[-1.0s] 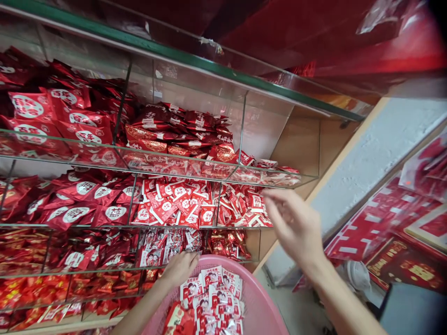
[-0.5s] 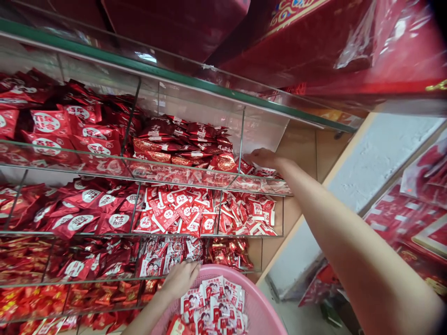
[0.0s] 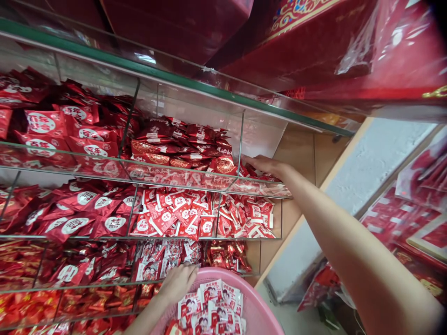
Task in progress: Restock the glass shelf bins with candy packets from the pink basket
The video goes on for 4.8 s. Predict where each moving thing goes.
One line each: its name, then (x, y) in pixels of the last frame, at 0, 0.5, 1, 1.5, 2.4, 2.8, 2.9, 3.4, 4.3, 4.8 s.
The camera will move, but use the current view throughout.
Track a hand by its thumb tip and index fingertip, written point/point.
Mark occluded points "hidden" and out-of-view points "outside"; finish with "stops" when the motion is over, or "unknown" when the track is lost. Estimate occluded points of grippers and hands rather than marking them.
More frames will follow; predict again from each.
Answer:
pink plastic basket: (217, 312) (217, 313) (216, 312) (215, 324) outside outside outside outside outside outside
red and white candy packet: hidden (259, 174) (275, 147) (226, 243) (217, 277) (219, 278) (216, 278) (204, 287) hidden hidden
right hand: (239, 155)/(245, 171) (250, 175)/(251, 176) (287, 150)/(278, 147) (238, 253)/(231, 243) (230, 272)/(229, 261) (225, 270)/(216, 272) (223, 272)/(211, 274) (214, 277)/(197, 277) (216, 291)/(207, 284) (232, 294)/(228, 293)

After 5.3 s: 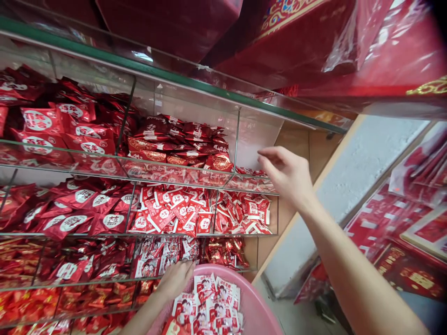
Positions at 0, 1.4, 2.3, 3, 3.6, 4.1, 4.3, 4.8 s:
pink plastic basket: hidden (212, 326) outside outside outside outside stops
red and white candy packet: hidden (237, 247) (230, 277) (228, 277) (194, 292) (183, 302) (181, 301) (177, 308)
right hand: (260, 163)/(255, 156) (236, 229)/(228, 225) (229, 265)/(224, 267) (226, 278)/(225, 273) (195, 295)/(187, 285) (188, 296)/(177, 298) (185, 295)/(181, 297) (178, 320)/(176, 300)

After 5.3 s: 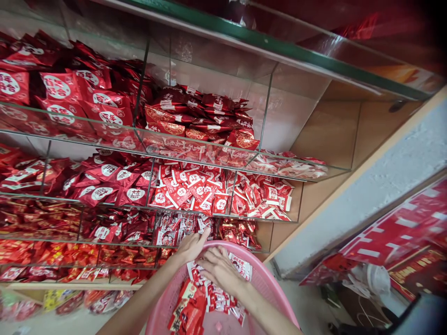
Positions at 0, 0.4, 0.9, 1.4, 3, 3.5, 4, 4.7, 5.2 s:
pink plastic basket: (221, 301) (221, 302) (221, 301) (221, 301) (227, 278) (225, 283) (226, 278) (225, 274) (226, 292)
red and white candy packet: hidden hidden hidden hidden hidden hidden hidden (290, 127) (319, 172)
right hand: (201, 275)/(194, 263) (204, 270)/(192, 264) (207, 267)/(200, 260) (205, 274)/(204, 261) unknown

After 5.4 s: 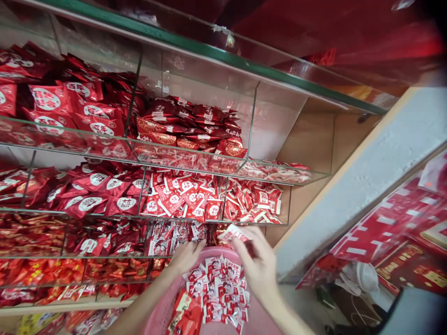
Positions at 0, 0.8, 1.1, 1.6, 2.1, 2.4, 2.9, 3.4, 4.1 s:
pink plastic basket: (217, 303) (218, 306) (217, 307) (219, 310) (220, 310) (220, 311) (217, 314) (217, 312) (217, 310)
red and white candy packet: (235, 234) (206, 271) hidden hidden hidden hidden hidden hidden hidden
red and white candy packet: hidden hidden hidden (239, 278) (238, 301) outside hidden hidden hidden
right hand: (237, 241)/(233, 232) (205, 259)/(207, 261) (212, 254)/(213, 259) (239, 248)/(229, 256) (229, 273)/(228, 292) outside/(207, 333) (234, 293)/(220, 282) (228, 291)/(221, 287) (228, 285)/(223, 279)

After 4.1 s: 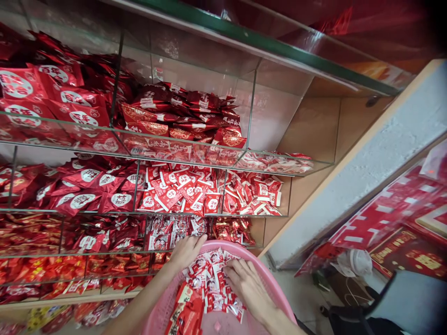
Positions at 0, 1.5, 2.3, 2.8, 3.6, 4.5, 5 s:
pink plastic basket: (219, 301) (223, 280) (223, 280) (222, 281) (221, 297) (218, 301) (218, 300)
red and white candy packet: hidden hidden (264, 145) (262, 142) (256, 238) (235, 265) (233, 259)

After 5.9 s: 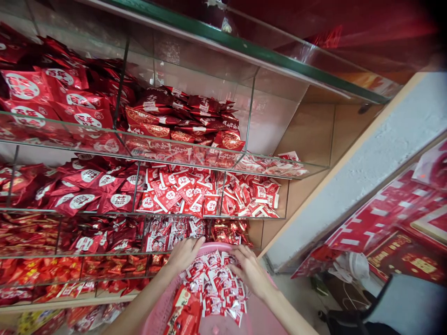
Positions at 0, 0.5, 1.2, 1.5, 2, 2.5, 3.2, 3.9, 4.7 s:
pink plastic basket: (217, 302) (219, 290) (220, 292) (219, 296) (216, 303) (214, 305) (216, 304) (215, 302) (221, 289)
red and white candy packet: (288, 156) (288, 156) (288, 156) (311, 134) (243, 237) (214, 250) (205, 256) hidden hidden
left hand: (204, 237)/(199, 253) (203, 237)/(198, 252) (203, 237)/(198, 253) (203, 237)/(199, 252) (203, 237)/(199, 252) (203, 237)/(198, 252) (200, 243)/(200, 238) (200, 241)/(200, 242) (200, 236)/(197, 252)
right hand: (230, 264)/(227, 254) (242, 230)/(239, 218) (291, 155)/(292, 157) (321, 136)/(316, 136) (250, 231)/(248, 233) (216, 261)/(218, 252) (209, 252)/(205, 254) (206, 264)/(205, 253) (270, 151)/(272, 155)

